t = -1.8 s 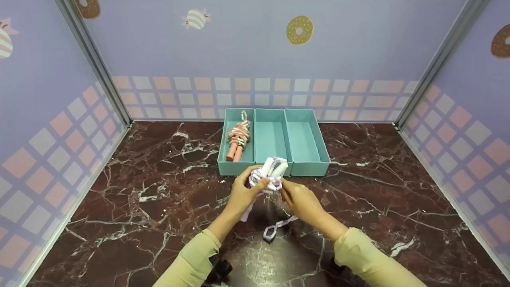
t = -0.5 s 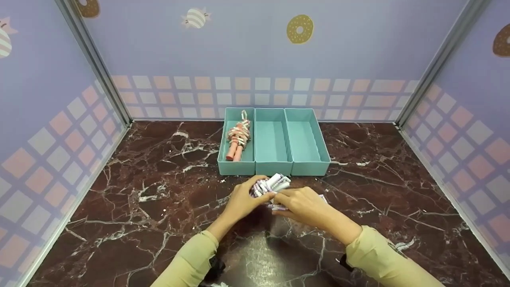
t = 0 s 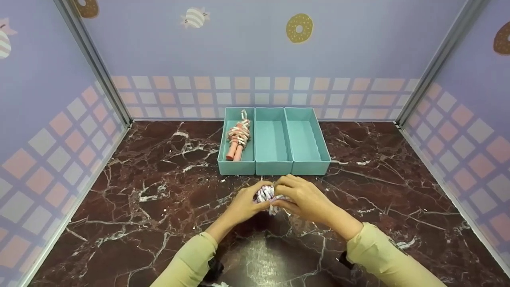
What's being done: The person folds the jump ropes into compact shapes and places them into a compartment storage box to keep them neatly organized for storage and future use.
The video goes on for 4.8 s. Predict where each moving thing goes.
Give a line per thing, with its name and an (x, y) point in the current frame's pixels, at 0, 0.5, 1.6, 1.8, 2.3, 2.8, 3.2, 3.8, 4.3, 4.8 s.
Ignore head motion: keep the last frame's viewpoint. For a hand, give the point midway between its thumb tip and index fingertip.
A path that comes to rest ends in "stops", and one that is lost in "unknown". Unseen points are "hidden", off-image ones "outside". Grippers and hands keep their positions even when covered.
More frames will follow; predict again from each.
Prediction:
purple and white jump rope: (266, 196) (269, 200) (276, 209) (276, 210) (276, 206) (275, 201) (271, 200) (267, 196) stops
left hand: (271, 190) (272, 191) (280, 208) (280, 207) (277, 200) (276, 193) (272, 193) stops
right hand: (272, 198) (272, 194) (274, 191) (274, 192) (278, 188) (280, 186) (280, 191) (290, 181) (284, 184) (284, 184)

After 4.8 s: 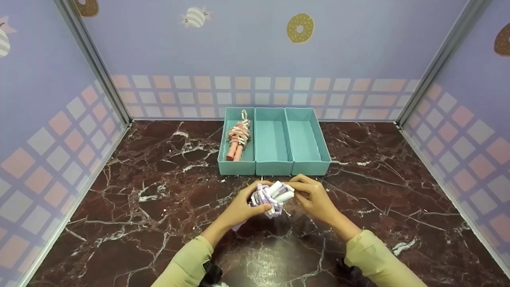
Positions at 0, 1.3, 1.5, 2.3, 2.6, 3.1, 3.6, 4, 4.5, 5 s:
purple and white jump rope: (268, 199) (267, 198) (267, 199) (267, 202) (267, 200) (266, 193) (266, 187) (267, 184) (269, 186) (268, 190)
left hand: (269, 192) (269, 191) (269, 192) (271, 193) (269, 190) (266, 183) (266, 176) (267, 173) (271, 174) (270, 180)
right hand: (284, 185) (281, 184) (279, 184) (276, 191) (279, 190) (283, 190) (285, 187) (285, 187) (286, 192) (282, 191)

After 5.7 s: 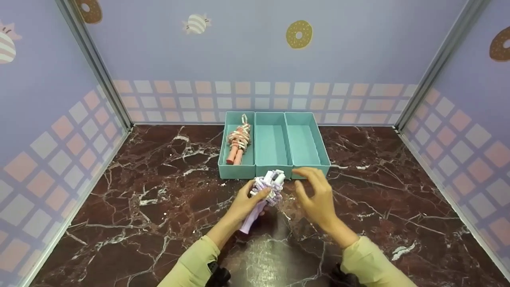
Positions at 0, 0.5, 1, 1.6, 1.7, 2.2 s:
purple and white jump rope: (265, 191) (264, 188) (264, 183) (261, 171) (261, 169) hidden
left hand: (265, 182) (262, 180) (260, 173) (258, 161) (258, 158) unknown
right hand: (292, 173) (306, 157) (308, 162) (310, 167) (310, 167) unknown

